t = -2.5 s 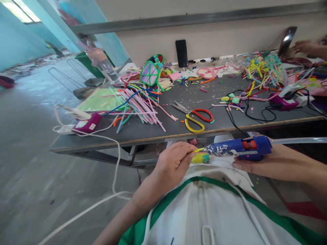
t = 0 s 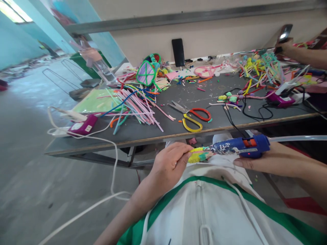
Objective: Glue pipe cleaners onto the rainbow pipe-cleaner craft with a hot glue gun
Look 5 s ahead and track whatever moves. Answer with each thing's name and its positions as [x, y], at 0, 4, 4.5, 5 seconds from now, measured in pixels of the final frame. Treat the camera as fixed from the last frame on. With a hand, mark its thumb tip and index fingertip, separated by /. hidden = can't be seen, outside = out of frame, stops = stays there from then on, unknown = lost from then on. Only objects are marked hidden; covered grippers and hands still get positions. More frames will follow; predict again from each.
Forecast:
blue hot glue gun: [241, 146] hidden [232, 153] [253, 136]
left hand: [188, 155]/[194, 152] [190, 160]/[197, 158] [189, 160]/[196, 158] [180, 147]/[183, 145]

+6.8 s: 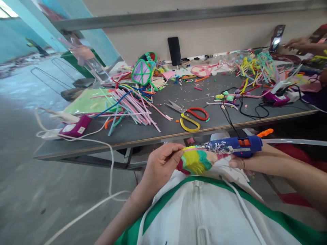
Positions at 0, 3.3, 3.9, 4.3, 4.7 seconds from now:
blue hot glue gun: [235, 146] hidden [203, 119] [203, 117] [196, 127]
rainbow pipe-cleaner craft: [199, 160] [194, 150] [197, 155] [196, 156] [194, 158]
left hand: [182, 152]/[186, 151] [181, 136]/[183, 135] [190, 141]/[193, 139] [187, 142]/[191, 142] [188, 143]/[194, 139]

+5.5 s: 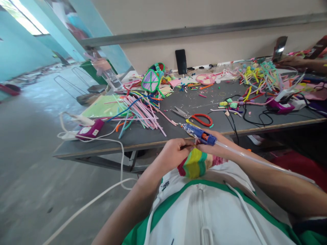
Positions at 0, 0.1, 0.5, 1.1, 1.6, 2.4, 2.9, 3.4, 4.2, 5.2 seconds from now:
left hand: [193, 148]/[198, 144] [193, 148]/[198, 144] [194, 148]/[200, 145] [194, 149]/[201, 145] [194, 148]/[200, 145] [192, 149]/[194, 149] [184, 152]/[184, 150] [182, 154]/[183, 155] [183, 151]/[184, 148] [185, 149]/[187, 153]

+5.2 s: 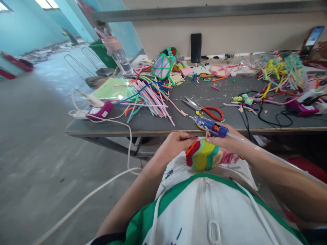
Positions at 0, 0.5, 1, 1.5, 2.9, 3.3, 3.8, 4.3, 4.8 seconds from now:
left hand: [196, 141]/[197, 145] [195, 141]/[196, 146] [198, 142]/[199, 140] [198, 143]/[199, 140] [200, 141]/[197, 138] [200, 141]/[197, 138] stops

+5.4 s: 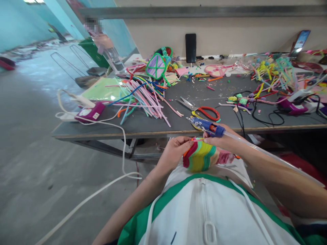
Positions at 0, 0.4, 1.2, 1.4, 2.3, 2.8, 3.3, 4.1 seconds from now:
blue hot glue gun: [207, 127] [208, 128] [250, 158] [249, 158] [245, 158] [241, 156] [245, 155] [250, 154]
rainbow pipe-cleaner craft: [203, 156] [203, 156] [205, 156] [204, 157] [206, 159] [205, 160] [206, 159] [209, 159]
left hand: [195, 142]/[196, 142] [195, 143]/[195, 142] [193, 145]/[195, 145] [194, 148]/[195, 148] [199, 153]/[201, 154] stops
right hand: [206, 140]/[207, 138] [206, 141]/[207, 139] [234, 163]/[233, 159] unknown

